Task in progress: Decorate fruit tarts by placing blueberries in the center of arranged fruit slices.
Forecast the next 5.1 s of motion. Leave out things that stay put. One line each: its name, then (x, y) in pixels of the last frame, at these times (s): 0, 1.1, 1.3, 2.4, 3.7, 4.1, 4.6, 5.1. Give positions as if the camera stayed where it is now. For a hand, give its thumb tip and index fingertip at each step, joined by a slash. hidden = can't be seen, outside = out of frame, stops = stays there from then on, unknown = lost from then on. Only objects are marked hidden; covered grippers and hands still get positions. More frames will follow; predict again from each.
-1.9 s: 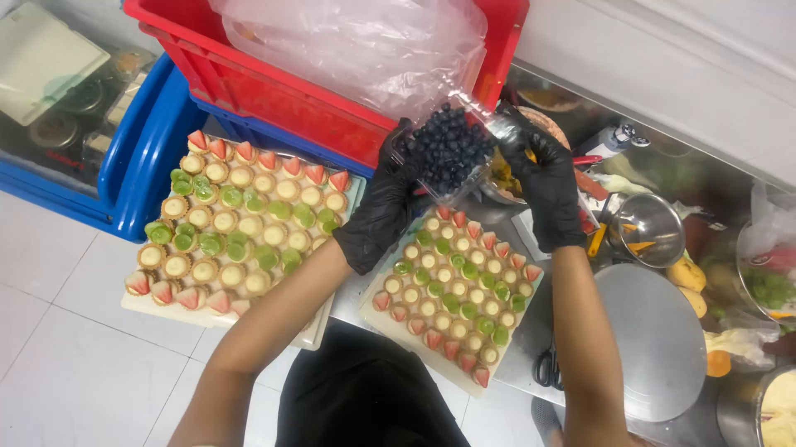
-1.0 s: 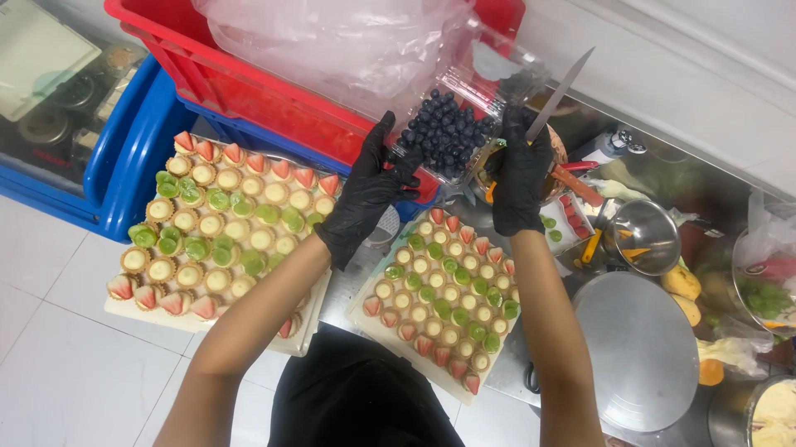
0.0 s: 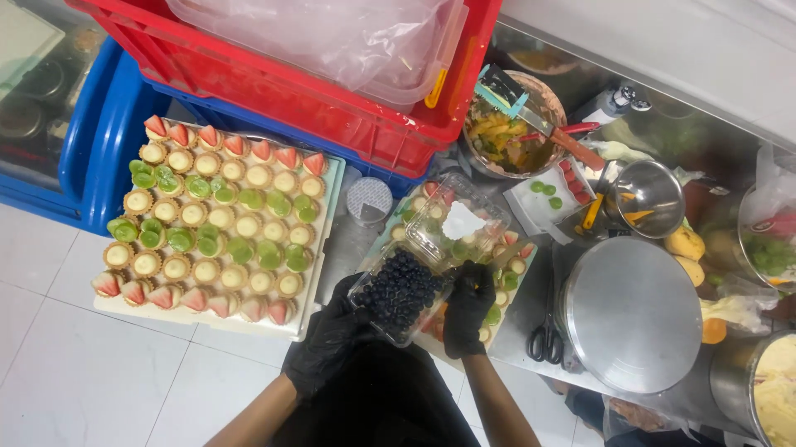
clear plastic clamshell box of blueberries: (408, 281) (639, 309) (630, 309) (634, 300) (604, 311) stops
small knife with orange handle: hidden (663, 291) (657, 290) (663, 289) (485, 315) (450, 336) (441, 361) (441, 356)
left hand: (370, 314)/(370, 276) (594, 302)/(609, 279) (598, 304)/(602, 297) (609, 331)/(619, 316) (446, 343)/(457, 319) (415, 339)/(427, 333) stops
right hand: (462, 273)/(466, 265) (643, 290)/(636, 290) (639, 287)/(632, 290) (644, 285)/(635, 290) (457, 335)/(452, 324) (435, 355)/(435, 315) (443, 385)/(432, 321) (437, 379)/(429, 322)

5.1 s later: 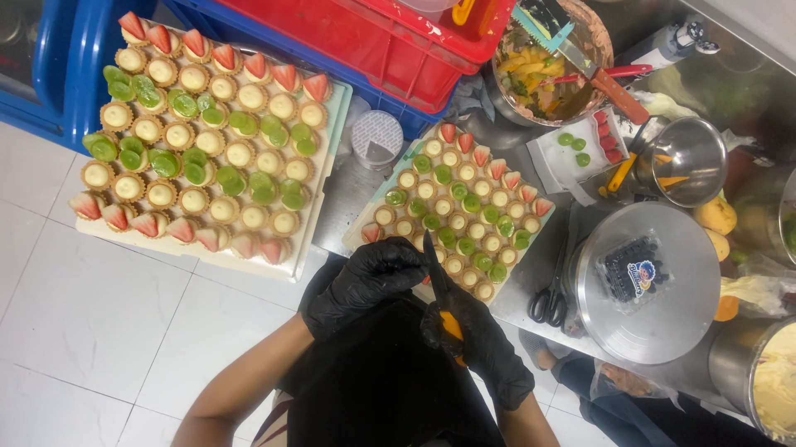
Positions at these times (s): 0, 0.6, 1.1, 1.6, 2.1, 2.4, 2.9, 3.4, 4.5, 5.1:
small knife with orange handle: (442, 296) (438, 294) (471, 267) (432, 245) (422, 170) (427, 167) (433, 210) (437, 296) (436, 286) (441, 255)
blueberry piece: (424, 263) hidden hidden hidden hidden hidden (414, 184) stops
left hand: (420, 280)/(427, 275) (425, 279)/(438, 269) (420, 249)/(431, 247) (409, 250)/(415, 246) (373, 240)/(385, 224) (364, 239)/(374, 221) (384, 241)/(400, 224) (414, 281)/(424, 272) (432, 283)/(435, 275) (419, 259)/(428, 256)
right hand: (435, 318)/(433, 259) (447, 295)/(425, 281) (442, 278)/(451, 246) (418, 251)/(419, 226) (417, 183)/(423, 163) (419, 181)/(426, 160) (422, 223)/(429, 199) (443, 292)/(429, 255) (451, 292)/(435, 253) (432, 265)/(444, 241)

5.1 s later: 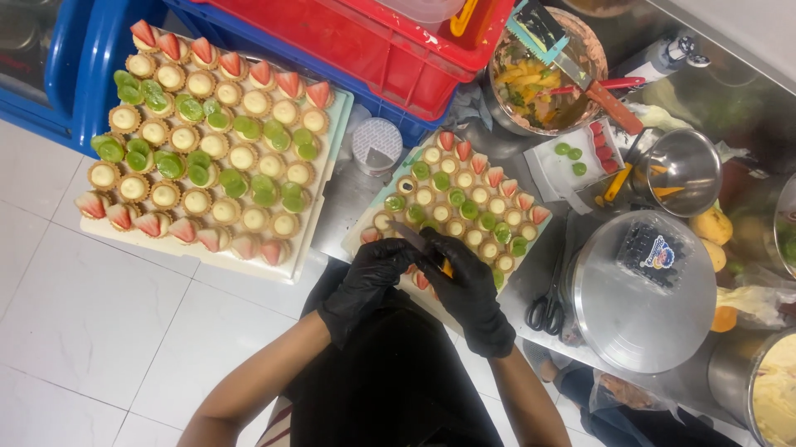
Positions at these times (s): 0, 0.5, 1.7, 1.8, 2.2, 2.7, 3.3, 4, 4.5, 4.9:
small knife with orange handle: (432, 255) (442, 196) (430, 275) (432, 281) (438, 286) (440, 293) (442, 312) (437, 276) (421, 275) (460, 217)
blueberry piece: hidden hidden (409, 250) (413, 253) (425, 261) (426, 262) hidden hidden hidden hidden
left hand: (411, 259)/(420, 257) (396, 243)/(404, 232) (396, 255)/(407, 238) (395, 256)/(408, 236) (415, 272)/(427, 254) (412, 275)/(420, 245) (414, 278)/(420, 244) (427, 276)/(431, 243) (416, 271)/(419, 244) (407, 262)/(413, 239)
right hand: (423, 265)/(434, 241) (430, 211)/(442, 188) (437, 272)/(425, 243) (442, 275)/(423, 247) (448, 288)/(433, 260) (447, 294)/(428, 257) (447, 311)/(428, 275) (435, 280)/(438, 260) (417, 283)/(419, 248) (449, 222)/(460, 201)

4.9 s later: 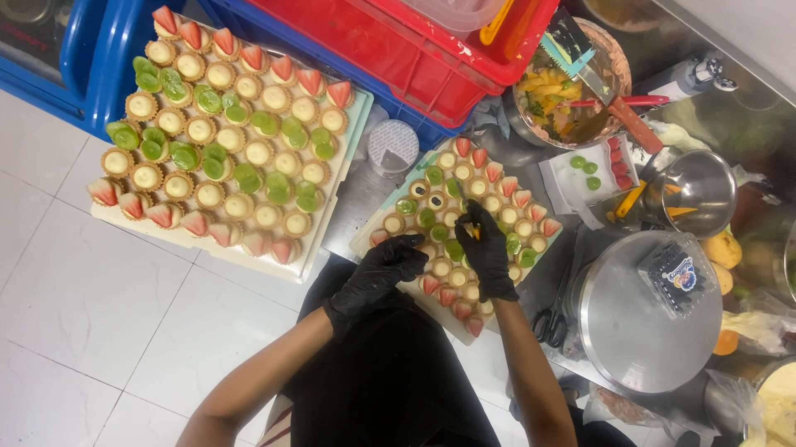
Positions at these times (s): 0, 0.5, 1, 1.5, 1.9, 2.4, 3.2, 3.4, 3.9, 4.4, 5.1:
clear plastic clamshell box of blueberries: (675, 278) (675, 278) (675, 278) (677, 274) (699, 279) (673, 268) (563, 257) (443, 249) (373, 233) (354, 223) (372, 201)
small knife with orange handle: (469, 221) (468, 209) (535, 251) (592, 283) (632, 304) (670, 325) (588, 304) (486, 284) (448, 227) (413, 176) (425, 155)
smaller tray of fruit tarts: (461, 235) (461, 235) (461, 235) (461, 235) (461, 235) (457, 239) (486, 237) (489, 231) stops
left hand: (414, 265)/(421, 241) (402, 266)/(411, 244) (404, 269)/(416, 249) (416, 273)/(429, 256) (427, 278)/(438, 260) (379, 251)/(368, 228) (387, 280)/(388, 257) (385, 281)/(390, 254) (346, 249)/(350, 233) (336, 241)/(345, 227) (412, 203)/(358, 162)
right hand: (458, 226)/(470, 205) (459, 222)/(471, 201) (524, 243)/(535, 231) (642, 296)/(719, 257) (717, 305)/(744, 307) (704, 302)/(693, 297) (600, 260)/(596, 265) (487, 242)/(484, 246) (416, 205)/(417, 207) (402, 171)/(411, 170) (417, 155)/(419, 151)

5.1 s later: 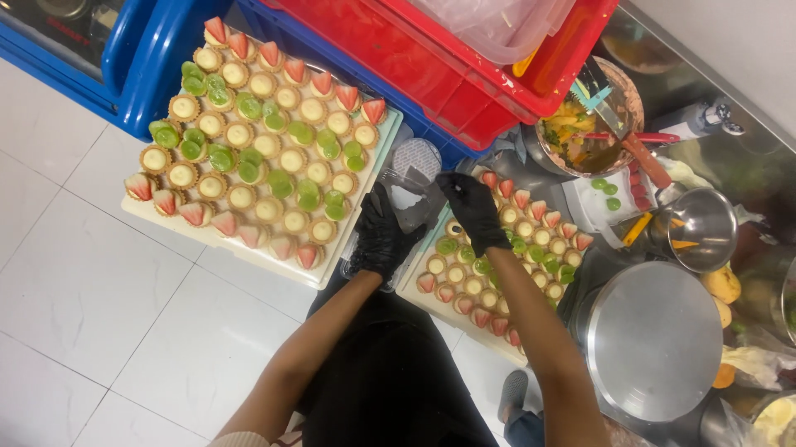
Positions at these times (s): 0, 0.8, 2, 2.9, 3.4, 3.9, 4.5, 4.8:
small knife with orange handle: (444, 186) (447, 177) (426, 184) (443, 253) (455, 305) (440, 327) stops
canister with white patterned lid: (415, 163) (428, 179) (417, 184) (421, 177) stops
left hand: (427, 231)/(378, 187) (426, 236)/(382, 190) (409, 231)/(397, 206) (398, 233)/(393, 223) (413, 273)/(419, 251) (418, 296)/(428, 267) (420, 309)/(428, 279) (413, 291)/(413, 250)
right hand: (437, 187)/(438, 182) (422, 203)/(444, 152) (408, 214)/(434, 152) (446, 282)/(445, 258) (465, 299)/(441, 278) (442, 319)/(430, 274) (447, 329)/(438, 290) (443, 352)/(436, 313)

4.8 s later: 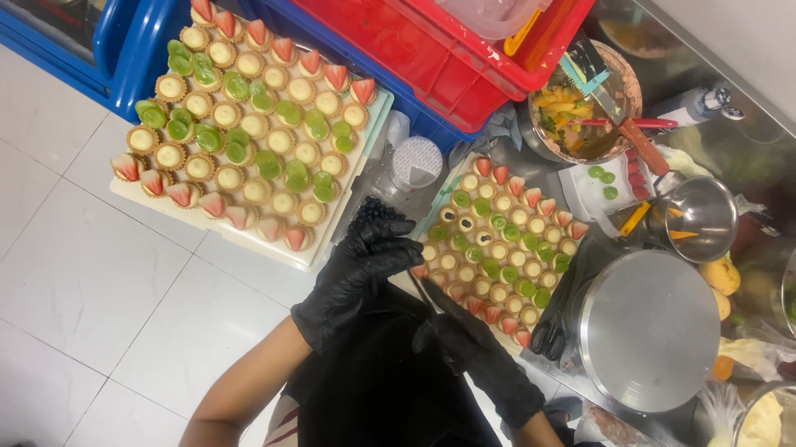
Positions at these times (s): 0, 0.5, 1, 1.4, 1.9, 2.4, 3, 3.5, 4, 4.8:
small knife with orange handle: (438, 310) (442, 284) (519, 257) (515, 249) (521, 242) (488, 281) (455, 292) (452, 301) (449, 315) (457, 301)
left hand: (405, 264)/(406, 224) (432, 285)/(437, 269) (436, 285)/(441, 266) (420, 270)/(424, 255) (387, 252)/(387, 237) (398, 222)/(401, 214) (421, 249)/(419, 225) (433, 276)/(443, 257) (429, 282)/(436, 254) (447, 296)/(453, 280)
right hand: (439, 330)/(431, 292) (437, 293)/(449, 263) (497, 260)/(513, 239) (503, 250)/(512, 229) (505, 250)/(521, 233) (479, 279)/(491, 263) (451, 291)/(447, 269) (461, 290)/(437, 278) (458, 304)/(440, 272) (456, 301)/(462, 280)

